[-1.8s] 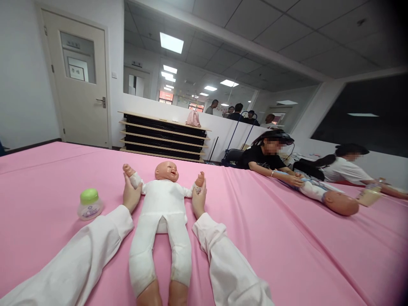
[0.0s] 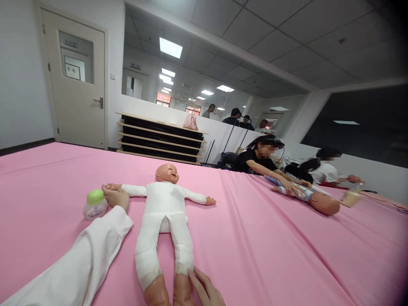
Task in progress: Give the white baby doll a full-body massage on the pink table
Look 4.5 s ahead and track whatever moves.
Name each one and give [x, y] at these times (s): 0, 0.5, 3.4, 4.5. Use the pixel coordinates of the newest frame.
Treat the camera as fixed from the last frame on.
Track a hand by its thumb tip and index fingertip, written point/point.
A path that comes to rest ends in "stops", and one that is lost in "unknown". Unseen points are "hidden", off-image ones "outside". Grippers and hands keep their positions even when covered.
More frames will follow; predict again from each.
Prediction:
baby doll with white cloth body: [165, 212] [164, 211] [165, 206] [167, 203]
left hand: [118, 187]/[103, 185] [118, 183]/[99, 184] [144, 180]/[129, 170] [157, 188]/[161, 180]

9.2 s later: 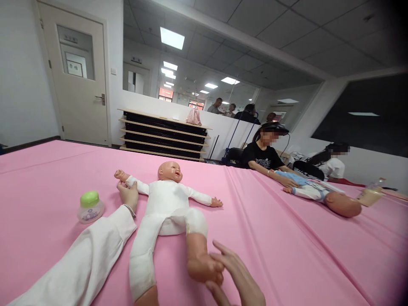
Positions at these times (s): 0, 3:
left hand: [136, 181]/[122, 179] [146, 178]/[138, 168]

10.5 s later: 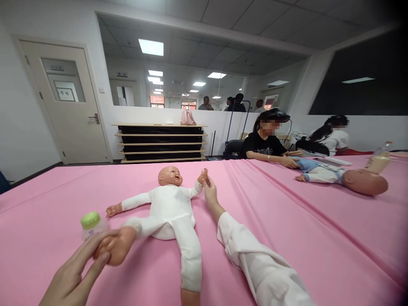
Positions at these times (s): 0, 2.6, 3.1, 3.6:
right hand: [202, 180]/[204, 173] [216, 183]/[208, 183] [214, 184]/[211, 182] [175, 188]/[174, 182]

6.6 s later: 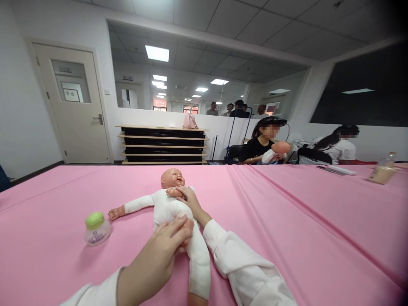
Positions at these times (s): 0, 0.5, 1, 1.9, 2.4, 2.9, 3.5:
left hand: [171, 242]/[193, 234] [181, 248]/[200, 249] [176, 243]/[187, 236] unknown
right hand: [175, 195]/[173, 189] [178, 196]/[174, 189] [206, 186]/[203, 183] [220, 195]/[221, 190] [220, 194]/[220, 190] [209, 186]/[212, 183] [182, 196]/[178, 191]

